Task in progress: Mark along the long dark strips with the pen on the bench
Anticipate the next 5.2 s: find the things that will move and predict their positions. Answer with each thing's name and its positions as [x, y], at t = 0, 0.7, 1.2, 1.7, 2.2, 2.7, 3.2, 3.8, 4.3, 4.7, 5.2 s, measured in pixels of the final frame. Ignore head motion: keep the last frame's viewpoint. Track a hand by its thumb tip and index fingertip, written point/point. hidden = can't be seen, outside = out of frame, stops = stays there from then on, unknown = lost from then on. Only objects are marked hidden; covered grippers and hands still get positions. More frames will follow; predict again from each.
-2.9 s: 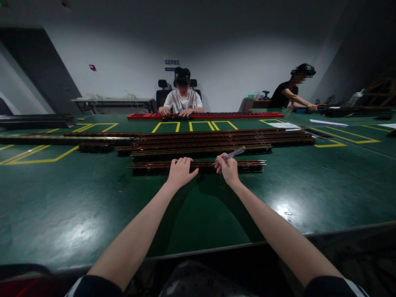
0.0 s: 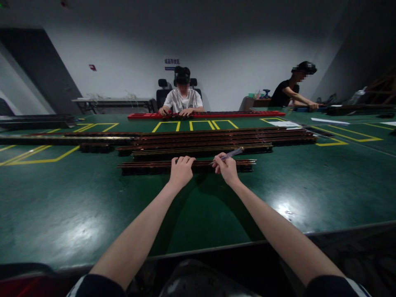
bundle of long dark reddish strips: [188, 167] [186, 168] [185, 168] [185, 168] [185, 168] [185, 168] [185, 168] [185, 167] [179, 167] [176, 167] [174, 167]
left hand: [189, 166]/[196, 160] [186, 166]/[194, 160] [188, 166]/[195, 161] [197, 166]/[195, 162] [198, 167]/[193, 162] [198, 166]/[193, 162] [198, 166]/[193, 162] [197, 166]/[194, 161] [192, 166]/[195, 162] [188, 166]/[193, 161] [186, 166]/[194, 161]

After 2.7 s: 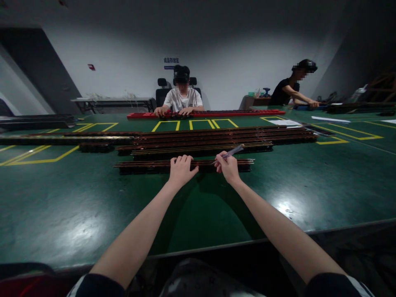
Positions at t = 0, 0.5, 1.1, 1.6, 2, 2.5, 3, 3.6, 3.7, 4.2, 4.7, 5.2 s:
bundle of long dark reddish strips: [185, 167] [185, 167] [185, 166] [179, 166] [176, 166] [174, 166] [173, 166] [173, 167] [172, 167] [171, 167] [170, 167] [167, 167]
left hand: [198, 166]/[193, 161] [198, 165]/[193, 161] [197, 165]/[194, 160] [192, 165]/[195, 161] [188, 165]/[193, 160] [186, 165]/[194, 160] [186, 165]/[194, 160] [186, 166]/[195, 160] [186, 166]/[195, 160] [187, 165]/[195, 160] [196, 165]/[194, 161] [192, 164]/[196, 160]

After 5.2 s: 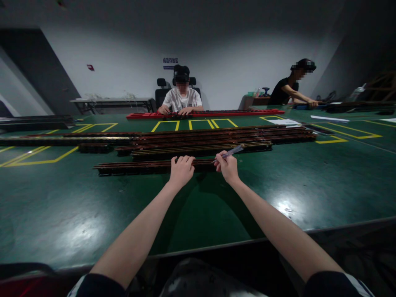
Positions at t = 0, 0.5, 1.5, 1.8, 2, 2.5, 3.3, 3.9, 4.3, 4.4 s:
bundle of long dark reddish strips: [166, 167] [164, 168] [164, 168] [163, 168] [162, 168] [160, 168] [160, 168] [160, 168] [157, 168] [156, 168]

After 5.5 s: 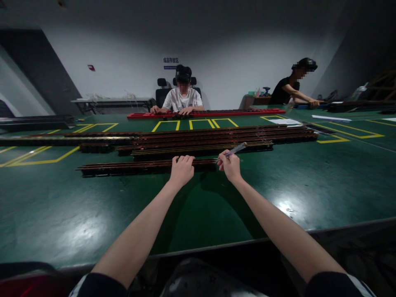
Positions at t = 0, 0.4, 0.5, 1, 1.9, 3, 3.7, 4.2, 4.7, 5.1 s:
purple-grey pen: [233, 153] [233, 152] [233, 152] [233, 152] [237, 153] [218, 163] [220, 164] [214, 166] [226, 158] [229, 159]
bundle of long dark reddish strips: [154, 168] [154, 169] [154, 169] [155, 168] [156, 168] [175, 168] [189, 167] [196, 169] [214, 167] [219, 167]
left hand: [191, 165]/[196, 159] [191, 164]/[195, 159] [191, 164]/[195, 160] [191, 165]/[189, 158] [187, 163]/[179, 159] [197, 167]/[194, 159] [194, 168]/[190, 162] [201, 170]/[198, 163] [196, 167]/[192, 161] [195, 167]/[192, 162]
right hand: [218, 152]/[220, 160] [218, 153]/[220, 160] [218, 153]/[220, 160] [219, 153]/[220, 159] [224, 149]/[223, 155] [215, 157]/[211, 160] [215, 158]/[212, 161] [210, 160]/[208, 162] [225, 152]/[224, 157] [227, 154]/[224, 156]

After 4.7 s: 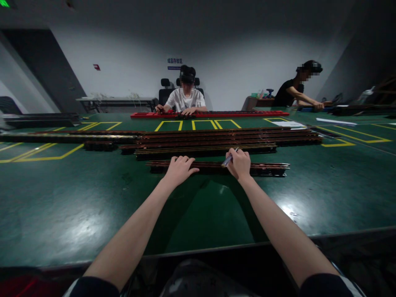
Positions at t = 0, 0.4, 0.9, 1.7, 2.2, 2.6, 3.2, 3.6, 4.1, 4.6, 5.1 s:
purple-grey pen: [229, 159] [232, 160] [221, 164] [233, 157] [216, 168] [219, 165] [225, 161] [228, 158] [223, 158] [219, 161] [218, 161]
bundle of long dark reddish strips: [217, 168] [221, 168] [224, 168] [244, 167] [245, 167] [252, 168] stops
left hand: [198, 168]/[195, 161] [197, 167]/[194, 163] [201, 168]/[196, 163] [198, 167]/[194, 161] [200, 169]/[196, 165] [203, 166]/[202, 161] [192, 161]/[192, 173] [192, 162]/[193, 167] [192, 164]/[193, 167] stops
right hand: [228, 153]/[227, 158] [230, 155]/[227, 157] [215, 159]/[213, 162] [233, 156]/[230, 157] [213, 162]/[211, 165] [219, 160]/[215, 162] [215, 155]/[213, 159] [214, 154]/[209, 159] [208, 157]/[208, 163] [202, 162]/[206, 165] [202, 163]/[205, 166]

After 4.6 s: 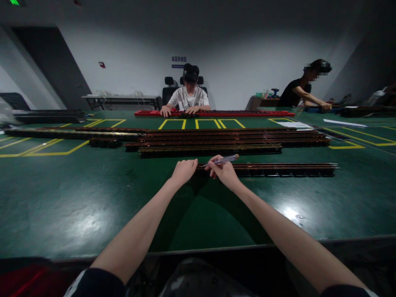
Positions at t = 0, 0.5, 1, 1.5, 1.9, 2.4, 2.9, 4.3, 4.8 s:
purple-grey pen: [223, 161] [223, 160] [223, 161] [225, 159] [227, 159] [227, 158] [230, 156] [235, 154] [221, 152]
bundle of long dark reddish strips: [260, 170] [260, 170] [260, 170] [260, 170] [260, 170] [260, 170] [260, 170] [260, 170] [251, 170]
left hand: [194, 165]/[195, 165] [195, 164]/[196, 165] [195, 164]/[196, 165] [195, 164]/[196, 166] [195, 164]/[195, 165] [195, 164]/[196, 165] [194, 164]/[196, 164] [196, 160]/[194, 171] [185, 158]/[183, 169]
right hand: [206, 162]/[209, 165] [206, 162]/[209, 165] [208, 161]/[209, 165] [209, 159]/[211, 164] [210, 158]/[212, 163] [212, 157]/[214, 163] [215, 155]/[218, 162] [221, 154]/[223, 160] [206, 156]/[210, 160]

